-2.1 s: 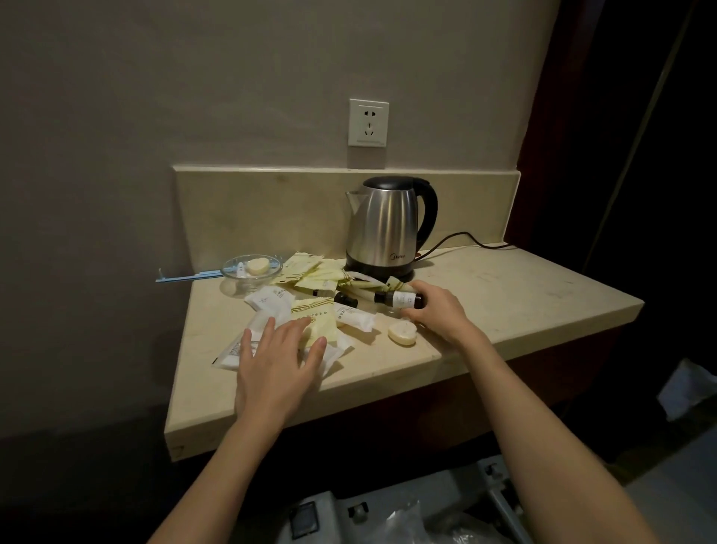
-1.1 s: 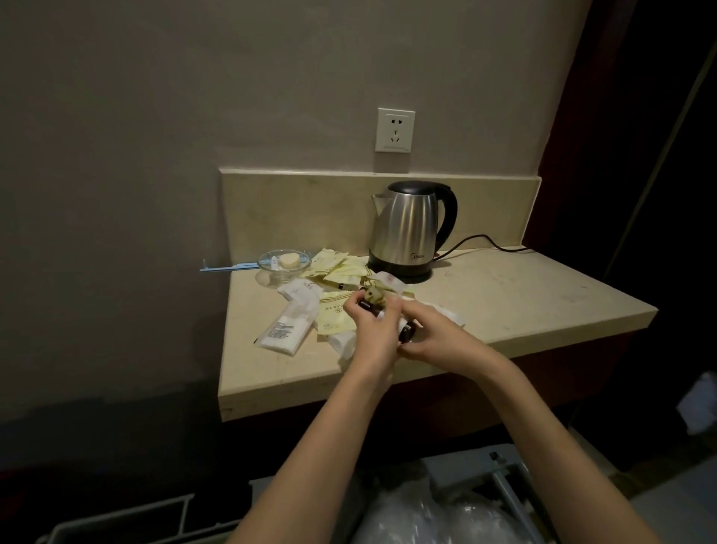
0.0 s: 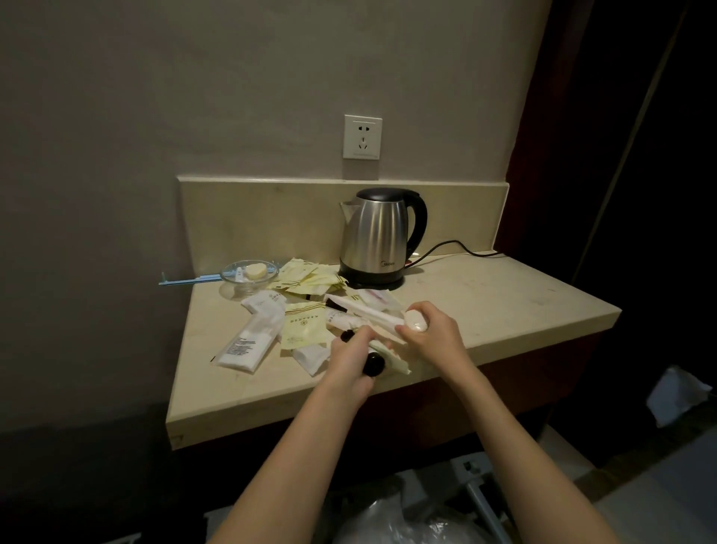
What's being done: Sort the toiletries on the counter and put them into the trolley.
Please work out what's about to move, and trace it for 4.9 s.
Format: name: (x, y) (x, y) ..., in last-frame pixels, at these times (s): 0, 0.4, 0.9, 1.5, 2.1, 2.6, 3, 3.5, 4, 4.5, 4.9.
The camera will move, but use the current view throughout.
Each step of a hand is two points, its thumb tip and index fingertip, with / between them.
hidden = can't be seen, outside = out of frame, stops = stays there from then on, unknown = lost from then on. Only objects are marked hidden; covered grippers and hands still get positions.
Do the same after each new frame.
small dark bottle with white label: (364, 353) (365, 344) (319, 361) (229, 351) (241, 354) (249, 363) (252, 372) (180, 422) hidden hidden hidden
pale yellow striped sachet: (390, 358) (390, 345) (345, 371) (250, 361) (265, 357) (271, 366) (270, 373) (203, 402) hidden hidden hidden
round wrapped soap: (416, 321) (404, 320) hidden hidden (264, 336) (274, 344) (282, 349) (230, 362) outside hidden hidden
long narrow white packet: (370, 313) (343, 300) (290, 308) (212, 306) (211, 314) (216, 316) (237, 319) (170, 334) hidden hidden hidden
pale yellow printed sachet: (305, 325) (305, 325) (305, 325) (303, 324) (299, 320) (313, 337) (313, 342) (269, 345) outside hidden hidden
long white wrapped packet: (344, 321) hidden hidden hidden hidden (291, 318) (290, 316) hidden hidden hidden hidden
long white packet with logo: (269, 306) (269, 306) (269, 306) (261, 310) (258, 310) (262, 310) (269, 302) (166, 299) hidden hidden hidden
left hand: (381, 336)/(368, 332) (380, 318)/(368, 313) (345, 324)/(332, 325) (251, 316)/(242, 320) (258, 320)/(260, 324) (264, 327)/(262, 328) (275, 332)/(273, 331) (207, 354)/(241, 340) unknown
right hand: (397, 323)/(405, 310) (379, 317)/(385, 304) (322, 338)/(326, 302) (291, 331)/(319, 298) (275, 322)/(292, 298) (290, 325)/(299, 298) (293, 334)/(296, 304) (236, 334)/(233, 288) outside unknown

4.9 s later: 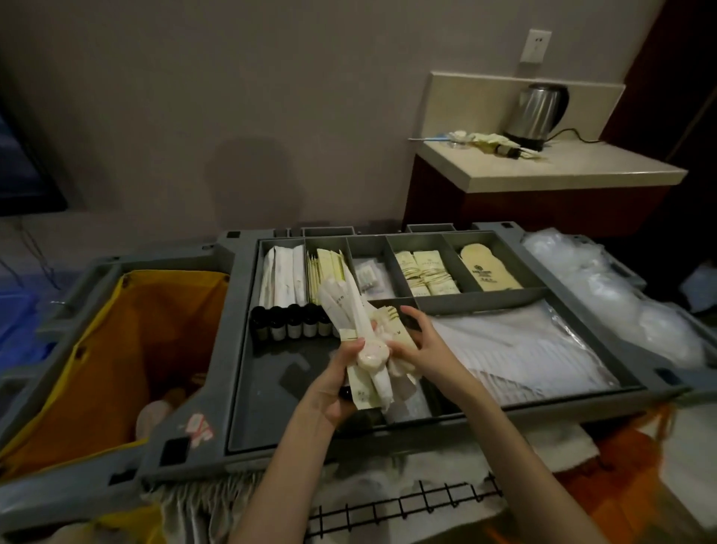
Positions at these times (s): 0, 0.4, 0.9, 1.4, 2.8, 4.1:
pale yellow striped sachet: (360, 379) (359, 394) (372, 364) (407, 291) (399, 255) (247, 281)
round wrapped soap: (373, 353) (370, 367) (385, 340) (415, 272) (406, 242) (258, 264)
long narrow white packet: (363, 328) (363, 337) (379, 313) (408, 250) (399, 224) (251, 246)
pale yellow printed sachet: (394, 333) (398, 350) (412, 320) (427, 262) (446, 248) (426, 257)
long white wrapped packet: hidden hidden hidden hidden (427, 224) (273, 223)
long white crinkled packet: hidden hidden hidden hidden (385, 205) (280, 270)
long white packet with logo: (337, 303) (336, 319) (354, 289) (390, 231) (384, 210) (226, 234)
left hand: (378, 348)/(386, 333) (375, 361)/(386, 335) (391, 330)/(400, 309) (424, 257)/(423, 253) (412, 231)/(411, 234) (257, 250)/(268, 251)
right hand: (381, 344)/(398, 305) (415, 357)/(409, 345) (405, 318)/(402, 308) (432, 253)/(425, 255) (454, 238)/(460, 223) (296, 249)/(286, 239)

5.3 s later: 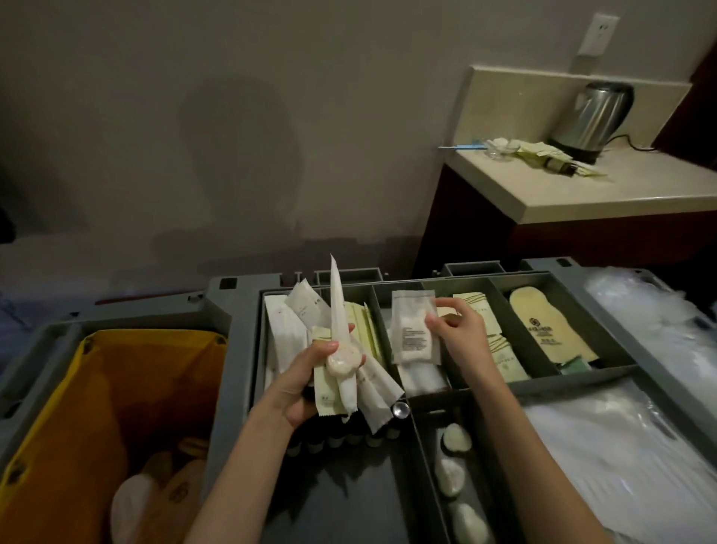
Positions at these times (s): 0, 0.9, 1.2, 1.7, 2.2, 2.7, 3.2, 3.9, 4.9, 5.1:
small dark bottle with white label: hidden hidden hidden hidden (240, 389) (264, 383) (336, 409) (380, 448) (239, 378) (234, 379)
pale yellow striped sachet: (325, 382) (250, 379) (248, 387) (254, 367) (255, 376) (282, 377) (350, 392) (397, 445) (270, 358) (268, 358)
round wrapped soap: (344, 358) (267, 349) (269, 356) (274, 338) (274, 350) (299, 351) (429, 400) (473, 502) stops
long narrow white packet: (341, 331) (256, 324) (259, 331) (262, 318) (257, 328) (274, 331) (357, 360) (404, 404) (299, 329) (297, 329)
flat white packet with black text: (414, 328) (405, 342) stops
long white crinkled packet: (373, 387) (313, 322) (306, 340) (294, 320) hidden hidden hidden hidden hidden hidden
long white packet with logo: (314, 312) (229, 315) (233, 319) (295, 362) (312, 346) (308, 331) (308, 331) (308, 331) hidden hidden
left hand: (347, 350)/(360, 331) (261, 337)/(275, 323) (260, 345)/(274, 330) (263, 326)/(287, 318) (262, 341)/(274, 337) (289, 343)/(292, 341) (365, 373)/(370, 369) (413, 422)/(412, 410) (263, 340)/(263, 332) (259, 341)/(254, 334)
right hand: (427, 314)/(431, 299) (328, 337)/(312, 322) (315, 359)/(301, 347) (288, 350)/(287, 337) (306, 344)/(303, 337) (283, 360)/(287, 331) (416, 408)/(425, 384) (477, 495)/(483, 450) (304, 354)/(303, 332) (300, 341)/(296, 349)

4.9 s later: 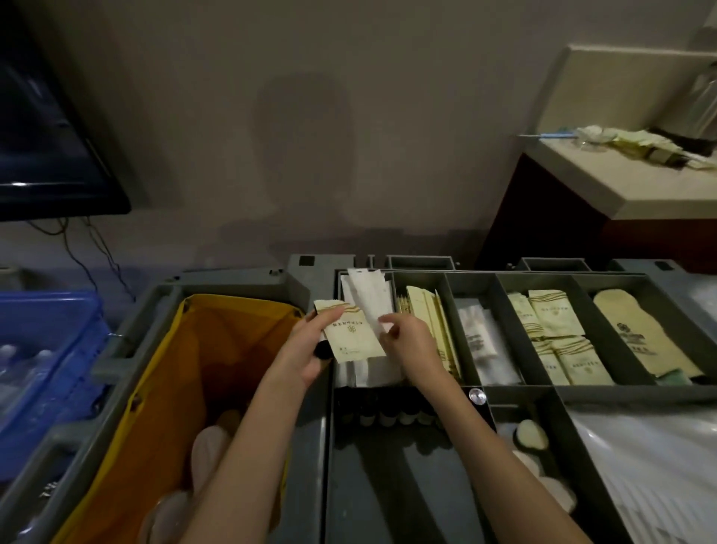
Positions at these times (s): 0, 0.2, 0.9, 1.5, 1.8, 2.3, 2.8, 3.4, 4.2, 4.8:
small dark bottle with white label: (322, 345) (318, 346) (478, 321) (509, 308) (503, 316) (445, 408) (472, 429) (472, 430) hidden hidden
pale yellow striped sachet: (350, 331) (347, 331) (546, 325) (552, 312) (558, 311) (558, 315) (558, 315) (558, 315) (558, 315) hidden
left hand: (346, 313)/(344, 307) (342, 314)/(336, 308) (500, 298)/(489, 300) (512, 294)/(506, 278) (509, 302)/(498, 276) (454, 398)/(454, 359) (483, 431)/(481, 392) (477, 435)/(482, 406) (570, 363)/(565, 331) (704, 186)/(690, 164)
right hand: (380, 332)/(378, 312) (378, 319)/(372, 326) (559, 317)/(555, 306) (559, 303)/(559, 295) (560, 311)/(561, 297) (515, 395)/(502, 379) (505, 431)/(505, 394) (497, 463)/(511, 404) (605, 393)/(619, 355) outside

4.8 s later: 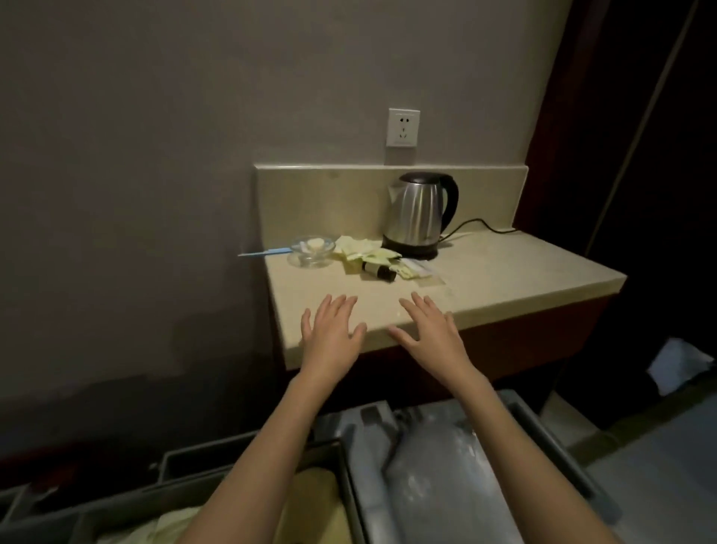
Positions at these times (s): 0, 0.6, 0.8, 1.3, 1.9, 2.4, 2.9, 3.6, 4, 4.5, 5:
stack of pale yellow sachets: (361, 248) (354, 246) (352, 246) (365, 235) (346, 290) (344, 293) (354, 291) (351, 286) (315, 280) stops
small dark bottle with white label: (379, 270) (379, 270) (379, 270) (379, 270) (379, 270) (385, 270) (362, 280) (358, 283) (321, 277) stops
white packet with pink item: (416, 268) (416, 268) (416, 268) (416, 268) (416, 268) (416, 268) (416, 268) (403, 259) (384, 247) (352, 237) (351, 236)
bunch of pale yellow striped sachets: hidden hidden hidden (361, 249) (361, 249) (361, 249) (361, 249) (361, 249) (360, 250) (340, 253) (338, 246)
left hand: (360, 319)/(351, 291) (351, 267)/(339, 249) (350, 267)/(342, 251) (346, 260)/(343, 250) (328, 275)/(338, 279) (340, 285)/(336, 278) (350, 268)/(346, 273) (365, 269)/(350, 270) (329, 264)/(319, 267) stops
right hand: (387, 326)/(400, 295) (343, 267)/(345, 241) (359, 258)/(347, 252) (369, 240)/(358, 236) (338, 317)/(332, 268) (374, 271)/(381, 253) (368, 287)/(368, 269) (398, 273)/(408, 248) (377, 264)/(388, 246) (337, 245)/(361, 237) (339, 245)/(357, 232)

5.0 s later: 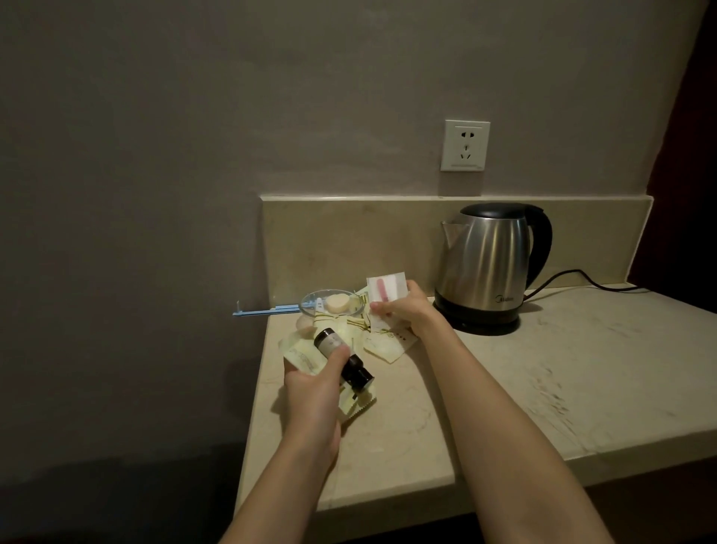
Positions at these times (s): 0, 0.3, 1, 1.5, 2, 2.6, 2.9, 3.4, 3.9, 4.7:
stack of pale yellow sachets: (326, 365) (324, 367) (291, 394) outside hidden hidden hidden hidden hidden hidden
small dark bottle with white label: (343, 359) (340, 360) (313, 390) outside hidden hidden hidden hidden hidden hidden
white packet with pink item: (388, 293) (390, 291) (433, 217) hidden hidden hidden hidden hidden hidden hidden
bunch of pale yellow striped sachets: (365, 310) (372, 303) (394, 233) hidden hidden hidden hidden hidden hidden hidden
single pale yellow sachet: (389, 345) (389, 345) (426, 326) (360, 392) (232, 519) stops
left hand: (347, 342)/(330, 343) (343, 342)/(326, 344) (318, 371)/(303, 366) outside/(2, 458) unknown
right hand: (370, 305)/(397, 287) (376, 309)/(400, 285) (411, 247)/(439, 214) outside/(129, 350) unknown

